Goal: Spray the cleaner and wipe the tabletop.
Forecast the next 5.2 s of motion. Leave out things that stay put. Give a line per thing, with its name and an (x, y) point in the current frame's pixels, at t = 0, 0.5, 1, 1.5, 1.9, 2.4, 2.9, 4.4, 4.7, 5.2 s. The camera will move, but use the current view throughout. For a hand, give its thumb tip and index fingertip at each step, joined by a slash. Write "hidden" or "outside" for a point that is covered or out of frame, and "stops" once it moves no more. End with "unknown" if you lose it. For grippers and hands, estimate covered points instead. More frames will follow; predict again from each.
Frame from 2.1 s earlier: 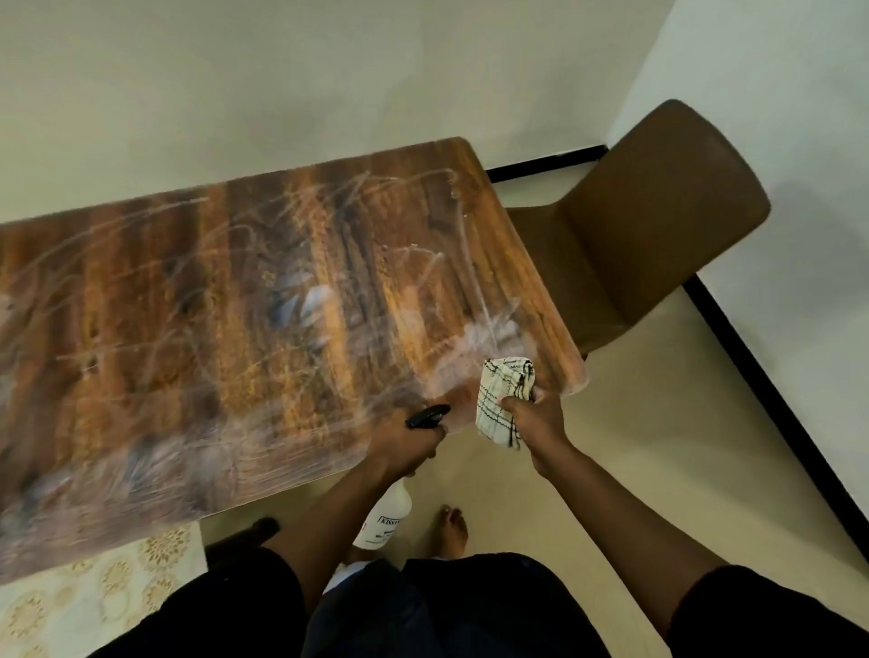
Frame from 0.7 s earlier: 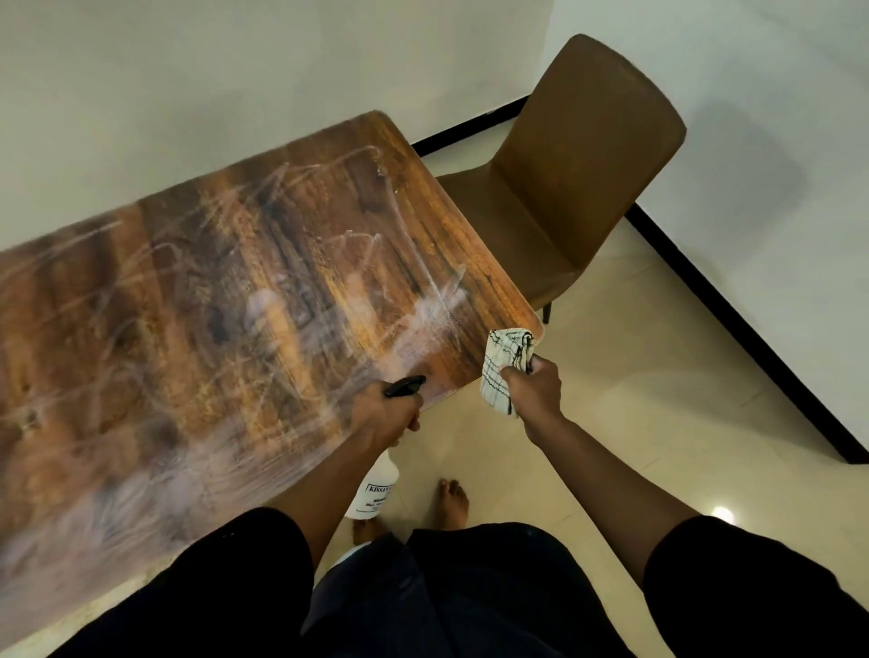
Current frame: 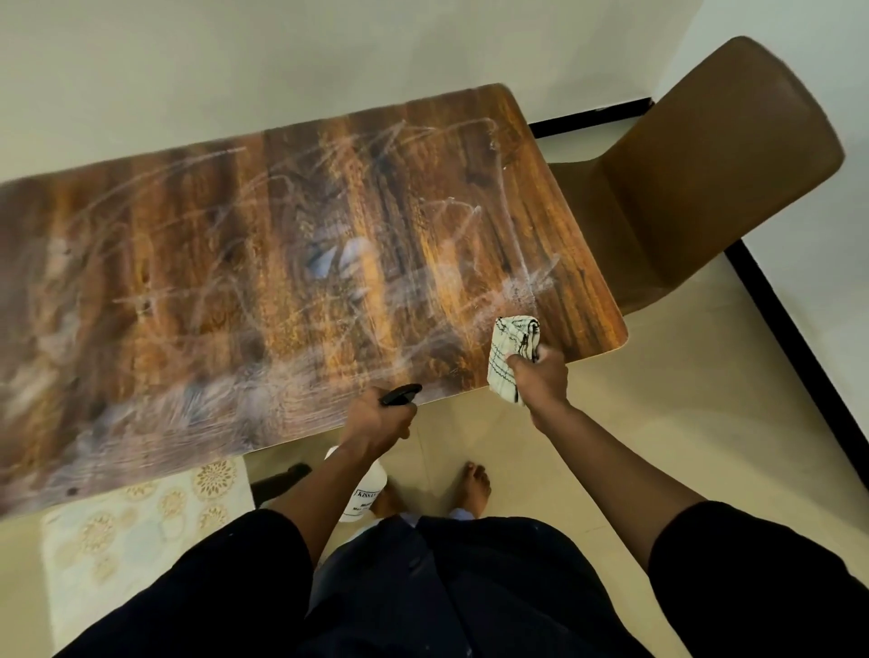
white checked cloth: (511, 353) (467, 343) (425, 367) (469, 357) (527, 340) (527, 347) (585, 318) (445, 329) (492, 316) (344, 387)
white spray bottle with black trigger: (365, 482) (309, 493) (289, 474) (315, 461) (374, 444) (434, 421) (457, 410) (330, 450) (308, 501) (253, 543)
left hand: (407, 409)/(405, 415) (361, 426)/(367, 417) (347, 405)/(356, 389) (379, 394)/(383, 390) (430, 378)/(433, 379) (484, 361)/(485, 369) (494, 345)/(497, 351) (367, 379)/(376, 358) (350, 427)/(354, 441) (273, 458)/(280, 468)
right hand: (509, 358)/(509, 352) (467, 355)/(467, 353) (421, 404)/(412, 366) (460, 386)/(463, 351) (514, 366)/(519, 333) (528, 385)/(521, 350) (575, 349)/(573, 315) (458, 361)/(440, 328) (488, 351)/(486, 317) (352, 426)/(330, 397)

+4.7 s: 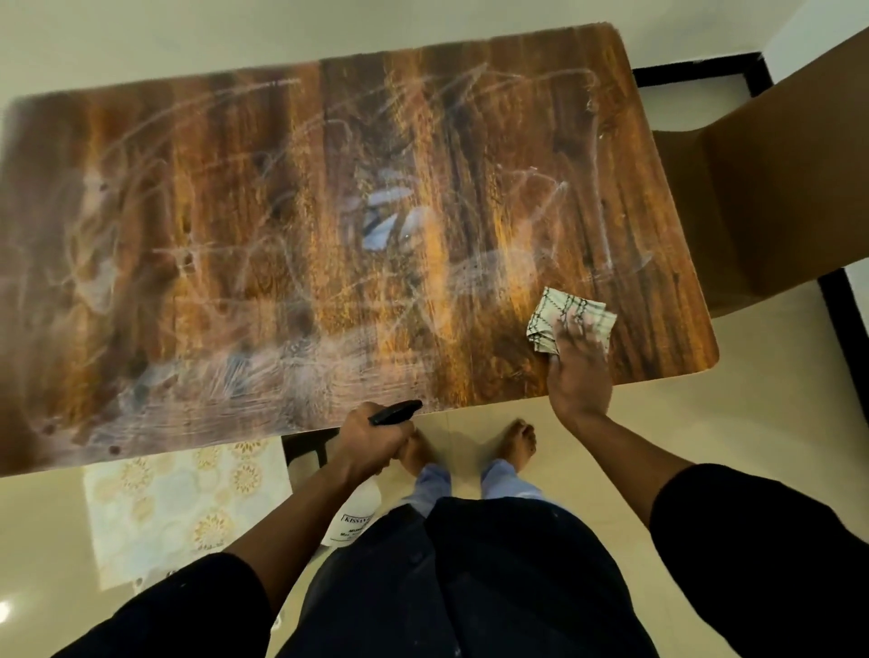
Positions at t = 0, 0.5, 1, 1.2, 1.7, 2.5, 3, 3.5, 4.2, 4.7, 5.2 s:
white checked cloth: (569, 319) (397, 377) (316, 401) (400, 390) (414, 396) (398, 334) (512, 311) (514, 324) (667, 287) (670, 282) (661, 215)
white spray bottle with black trigger: (358, 503) (297, 535) (274, 534) (292, 524) (295, 510) (299, 502) (375, 457) (465, 418) (552, 380) (576, 362) (565, 358)
left hand: (405, 428)/(408, 442) (320, 447)/(326, 457) (284, 447)/(293, 452) (316, 438)/(322, 440) (307, 424)/(313, 436) (314, 412)/(322, 430) (411, 374)/(414, 374) (498, 338)/(503, 338) (596, 311)/(599, 322) (616, 293)/(614, 312) (598, 284)/(597, 303)
right hand: (558, 357)/(561, 318) (402, 420)/(382, 386) (351, 435)/(308, 413) (429, 422)/(393, 400) (445, 433)/(404, 405) (416, 365)/(390, 333) (503, 351)/(497, 315) (520, 367)/(507, 343) (656, 321)/(649, 307) (654, 321)/(654, 279) (648, 250)/(644, 216)

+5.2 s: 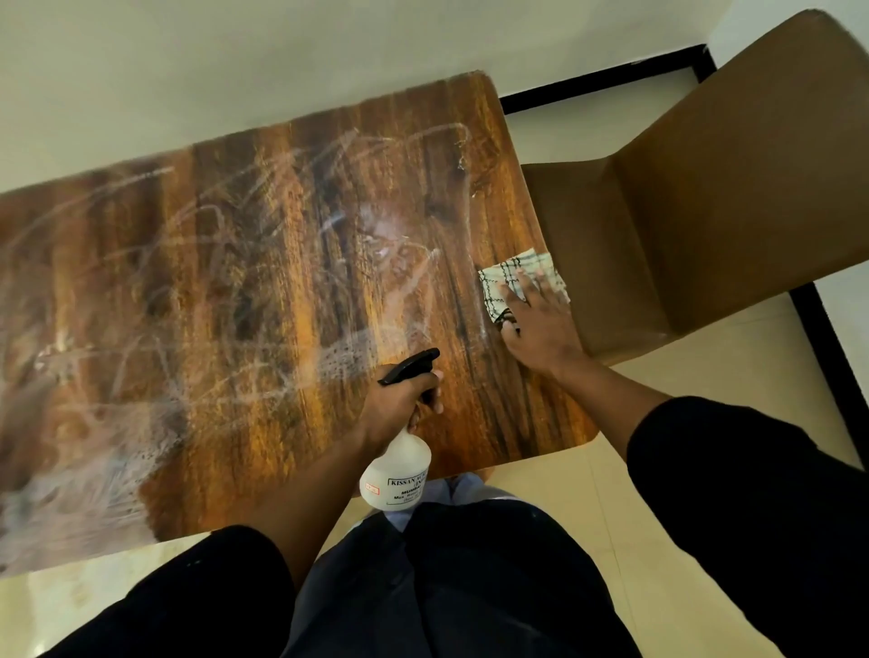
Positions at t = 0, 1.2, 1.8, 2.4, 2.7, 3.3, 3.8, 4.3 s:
white checked cloth: (519, 282) (525, 337) (490, 270) (505, 287) (505, 258) (517, 336) (520, 226) (540, 309)
white spray bottle with black trigger: (398, 463) (397, 429) (409, 394) (402, 417) (401, 429) (409, 431) (414, 403) (429, 387)
left hand: (436, 375)/(437, 396) (429, 346)/(435, 357) (429, 312)/(437, 312) (426, 332)/(430, 352) (423, 344)/(427, 359) (438, 346)/(441, 360) (430, 319)/(437, 332) (447, 305)/(452, 323)
right hand: (507, 322)/(505, 283) (500, 369)/(508, 336) (476, 305)/(475, 273) (496, 319)/(493, 288) (490, 288)/(487, 261) (508, 368)/(507, 338) (503, 247)/(505, 221) (524, 338)/(529, 307)

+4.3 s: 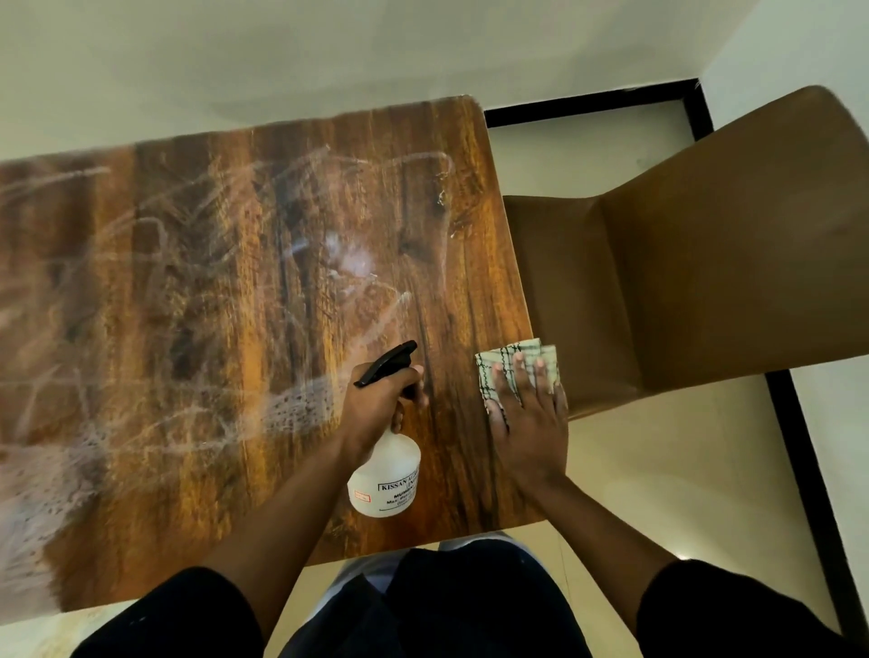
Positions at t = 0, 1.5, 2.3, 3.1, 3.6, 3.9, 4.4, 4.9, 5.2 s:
white checked cloth: (516, 373) (454, 208) (485, 276) (472, 279) (460, 137) (455, 142) (459, 203) (461, 102) (416, 99)
white spray bottle with black trigger: (387, 465) (403, 412) (404, 403) (386, 317) (381, 300) (382, 293) (390, 289) (380, 289) (356, 298)
left hand: (415, 370)/(418, 391) (413, 319)/(420, 331) (418, 311)/(426, 323) (393, 229)/(397, 234) (392, 219)/(399, 226) (392, 208)/(399, 215) (404, 207)/(409, 214) (386, 204)/(393, 208) (364, 215)/(373, 224)
right hand: (496, 404)/(505, 368) (440, 238)/(436, 204) (469, 308)/(472, 275) (452, 310)/(457, 278) (439, 157)/(447, 129) (437, 166)/(444, 137) (443, 229)/(446, 195) (449, 121)/(453, 92) (404, 121)/(400, 90)

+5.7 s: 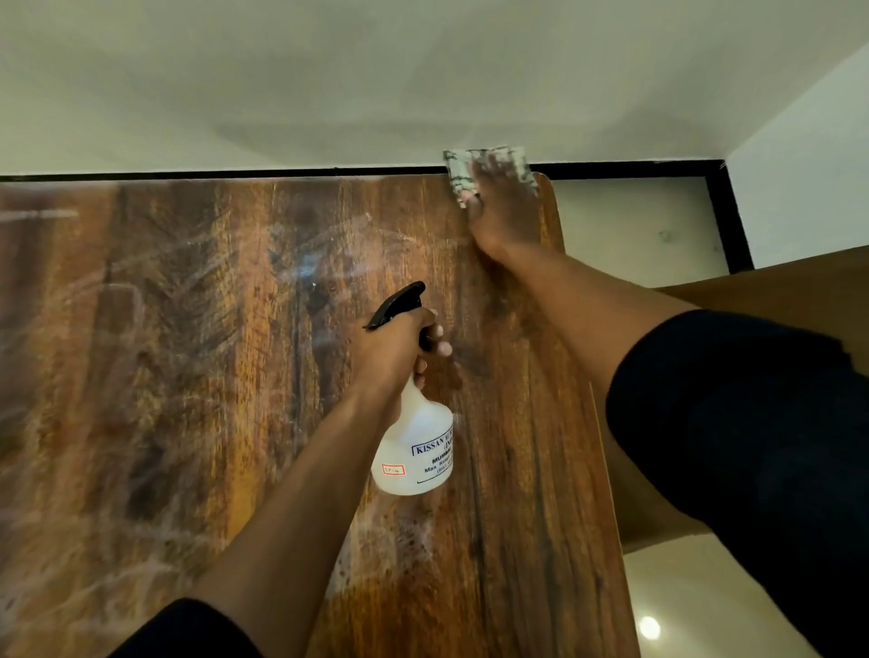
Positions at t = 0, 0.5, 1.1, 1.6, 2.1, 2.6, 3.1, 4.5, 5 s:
white checked cloth: (486, 174) (487, 216) (498, 278) (523, 194) (330, 187) (470, 187) (342, 259) (496, 340) (339, 309)
white spray bottle with black trigger: (414, 434) (399, 457) (418, 484) (383, 460) (290, 454) (284, 458) (285, 471) (256, 622) (207, 564)
left hand: (428, 322)/(439, 332) (409, 336)/(419, 345) (423, 362)/(432, 367) (390, 337)/(400, 345) (302, 327)/(312, 337) (305, 329)/(308, 326) (304, 340)/(317, 356) (279, 473)/(290, 449) (213, 430)/(224, 411)
right hand: (471, 196)/(476, 156) (471, 249)/(469, 209) (489, 313)/(488, 274) (499, 214)/(506, 181) (316, 219)/(304, 176) (452, 204)/(461, 170) (329, 297)/(320, 258) (470, 362)/(479, 323) (336, 339)/(332, 305)

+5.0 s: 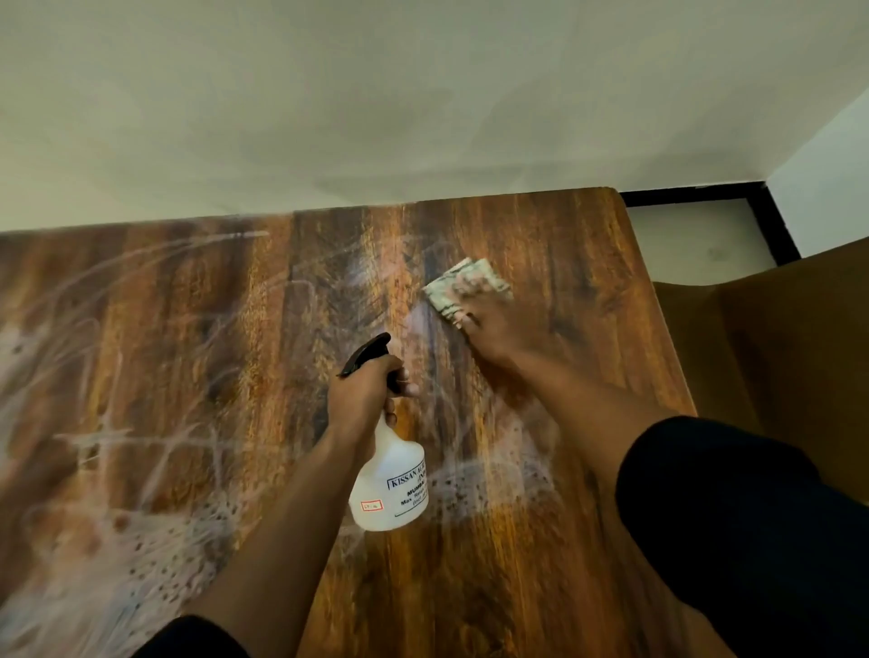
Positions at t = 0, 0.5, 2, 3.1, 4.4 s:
white checked cloth: (464, 290) (439, 244) (414, 212) (335, 240) (242, 219)
white spray bottle with black trigger: (390, 471) (329, 416) (250, 377) (212, 416) (118, 399)
left hand: (395, 366)/(392, 360) (341, 319)/(348, 325) (251, 293)/(240, 279) (204, 324)/(203, 329) (119, 307)/(114, 314)
right hand: (464, 312)/(456, 289) (423, 265)/(424, 240) (403, 233)/(401, 201) (321, 263)/(322, 232) (231, 239)/(232, 209)

